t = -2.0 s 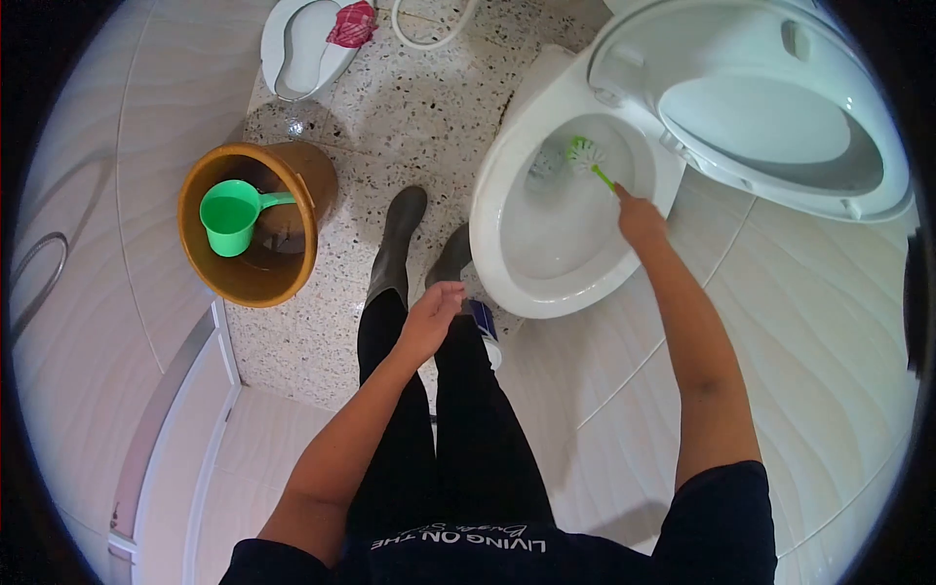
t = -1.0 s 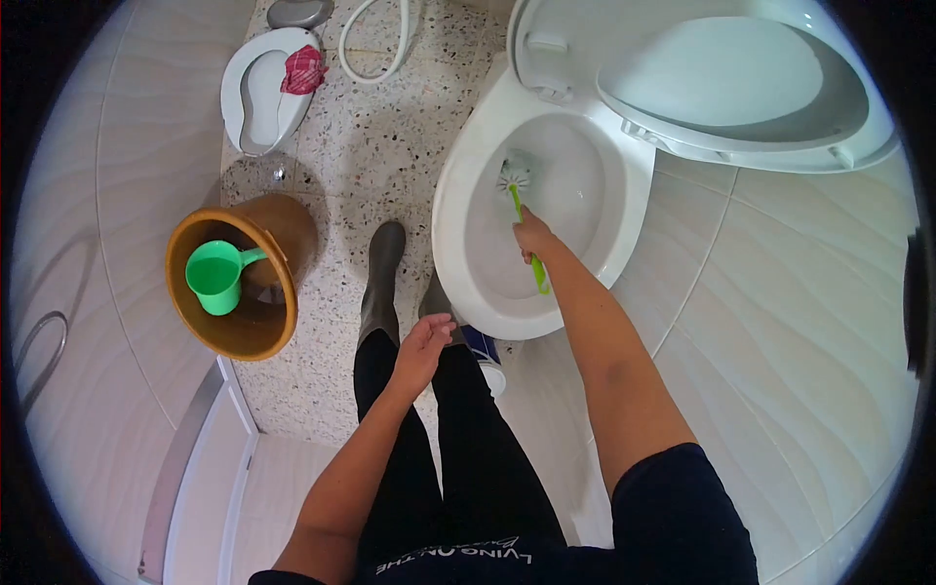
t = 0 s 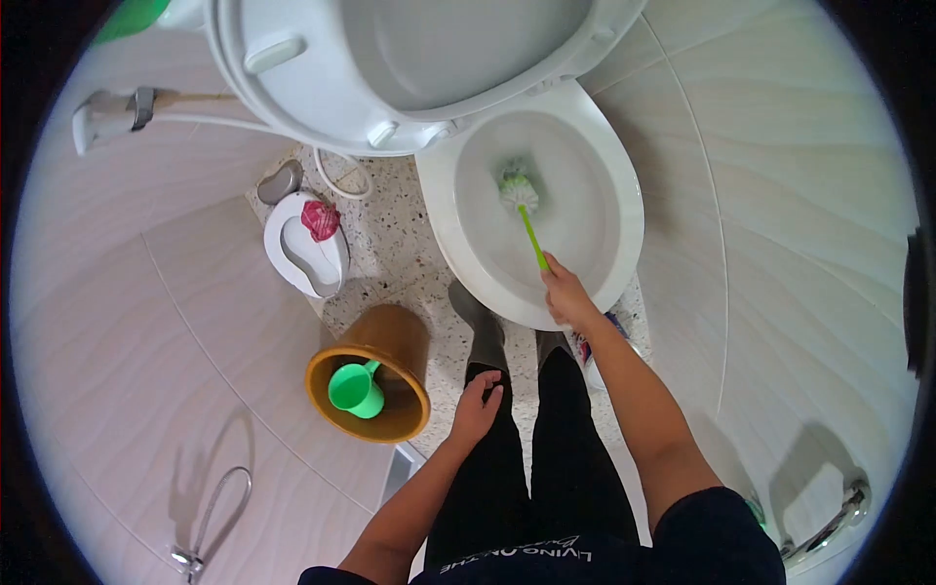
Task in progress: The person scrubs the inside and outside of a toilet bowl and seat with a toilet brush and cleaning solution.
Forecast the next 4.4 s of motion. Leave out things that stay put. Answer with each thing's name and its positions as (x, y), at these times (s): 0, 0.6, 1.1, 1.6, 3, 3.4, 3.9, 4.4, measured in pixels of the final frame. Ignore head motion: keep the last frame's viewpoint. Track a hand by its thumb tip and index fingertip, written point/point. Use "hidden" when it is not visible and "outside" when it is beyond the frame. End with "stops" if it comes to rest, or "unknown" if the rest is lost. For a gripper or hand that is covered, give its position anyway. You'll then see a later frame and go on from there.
green toilet brush: (531, 234) (515, 207) (519, 197) (521, 198) (513, 247) (519, 206) (537, 209) (540, 213)
left hand: (499, 386)/(496, 372) (477, 310)/(460, 272) (477, 359)/(465, 327) (461, 354)/(448, 325) (490, 357)/(477, 326) (490, 362)/(480, 334) (477, 361)/(465, 333) (477, 365)/(463, 337)
right hand: (543, 270)/(541, 251) (515, 232)/(517, 215) (522, 200)/(518, 208) (526, 209)/(522, 203) (527, 288)/(531, 260) (521, 214)/(512, 216) (548, 218)/(537, 215) (574, 249)/(564, 231)

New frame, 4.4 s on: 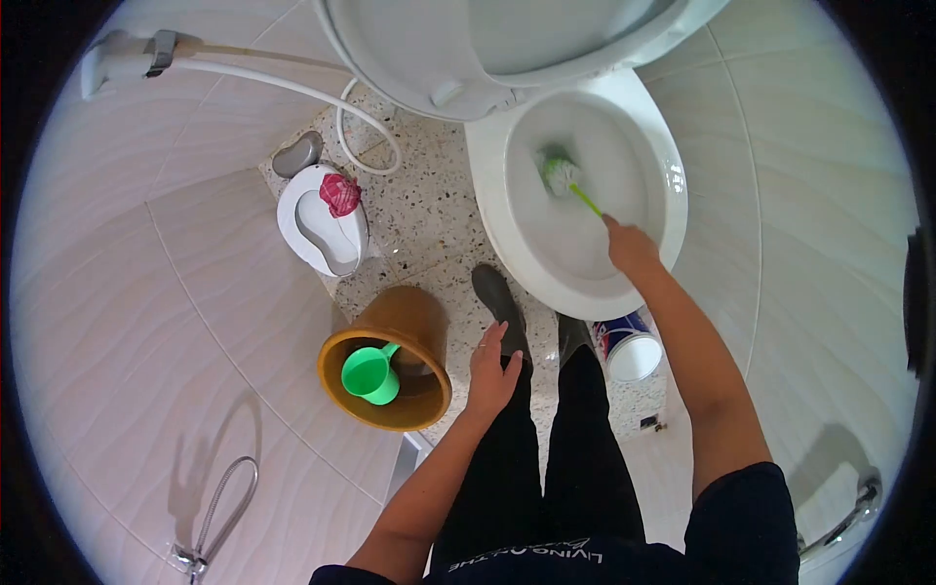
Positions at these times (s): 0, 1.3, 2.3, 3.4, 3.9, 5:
green toilet brush: (585, 199) (608, 213) (587, 237) (544, 215) (559, 197) (569, 209)
left hand: (517, 354)/(503, 323) (536, 360)/(517, 338) (563, 365)/(549, 342) (556, 361)/(544, 336) (568, 356)/(557, 335) (580, 355)/(571, 334)
right hand: (618, 238)/(608, 219) (650, 242)/(635, 219) (622, 273)/(612, 248) (558, 263)/(558, 240) (566, 239)/(566, 214) (583, 247)/(580, 225)

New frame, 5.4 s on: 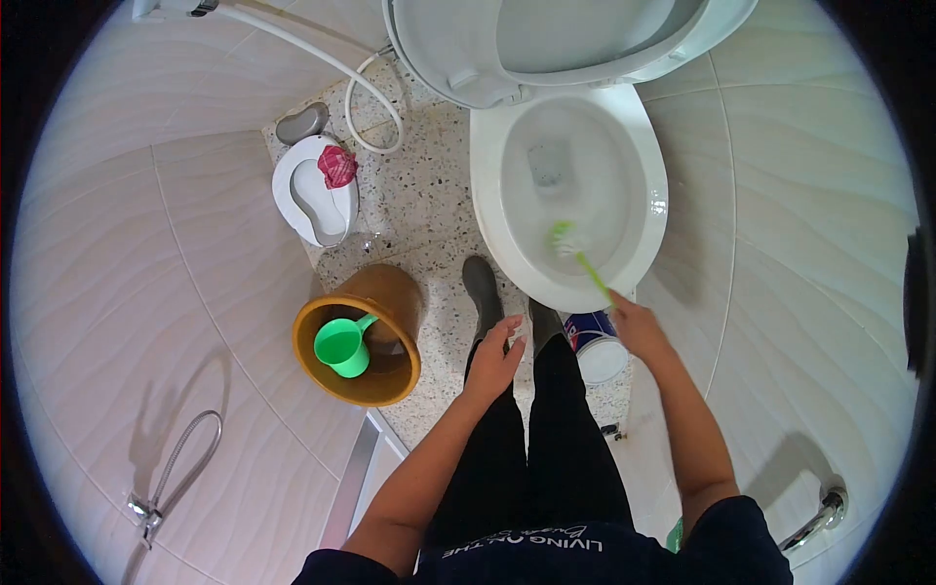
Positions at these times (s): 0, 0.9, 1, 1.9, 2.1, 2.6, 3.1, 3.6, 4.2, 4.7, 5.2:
green toilet brush: (591, 272) (617, 219) (587, 278) (570, 297) (598, 222) (588, 203) (601, 219) (575, 286) (625, 198) (577, 263) (599, 279)
left hand: (524, 340)/(518, 319) (496, 340)/(493, 318) (493, 338)/(490, 316) (495, 334)/(494, 313) (492, 330)/(491, 310) (494, 332)/(493, 311) (495, 332)/(493, 311) (497, 330)/(496, 309) (491, 339)/(488, 319) unknown
right hand: (610, 308)/(607, 286) (616, 252)/(616, 239) (588, 288)/(587, 278) (570, 306)/(574, 296) (591, 246)/(597, 235) (589, 231)/(591, 220) (593, 242)/(597, 230) (580, 285)/(582, 276) (644, 200)/(644, 197) (597, 268)/(599, 261) (625, 293)/(619, 279)

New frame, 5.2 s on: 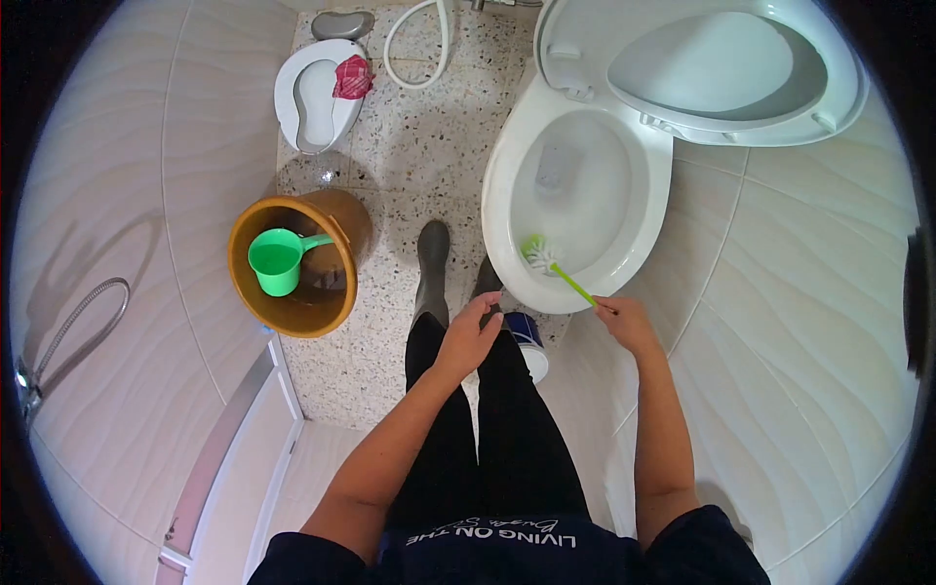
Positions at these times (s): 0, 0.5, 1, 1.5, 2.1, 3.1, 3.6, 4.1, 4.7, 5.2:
green toilet brush: (572, 284) (537, 249) (548, 237) (553, 221) (581, 245) (566, 215) (560, 177) (584, 180) (571, 285) (581, 279)
right hand: (592, 305)/(589, 292) (552, 280)/(552, 265) (555, 265)/(558, 246) (558, 255)/(559, 237) (592, 268)/(590, 248) (575, 234)/(572, 221) (565, 171)/(570, 180) (590, 196)/(585, 183) (604, 309)/(598, 291) (610, 296)/(604, 281)

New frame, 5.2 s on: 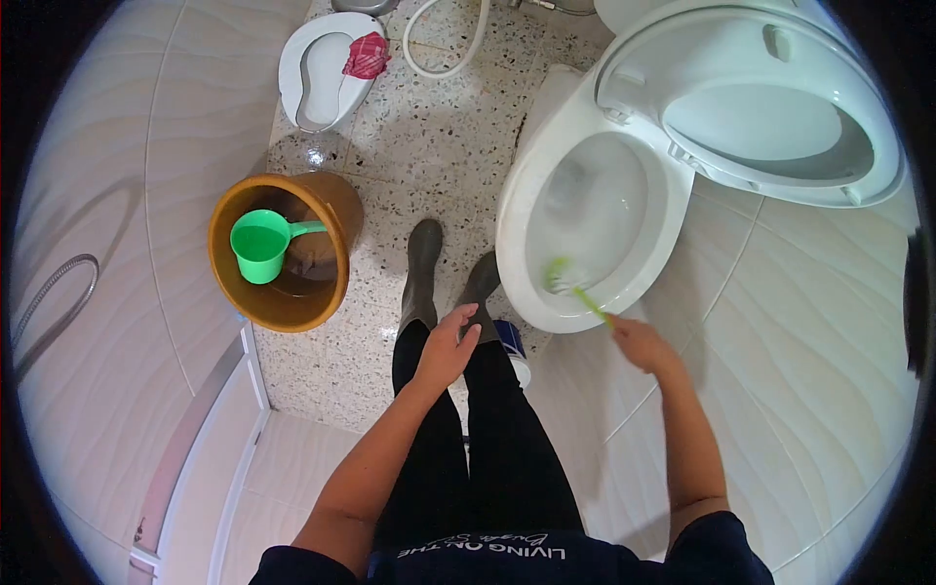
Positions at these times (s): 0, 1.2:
green toilet brush: (589, 303) (550, 246)
left hand: (478, 328)/(473, 307) (510, 340)/(507, 318)
right hand: (618, 323)/(611, 307) (550, 277)/(557, 253)

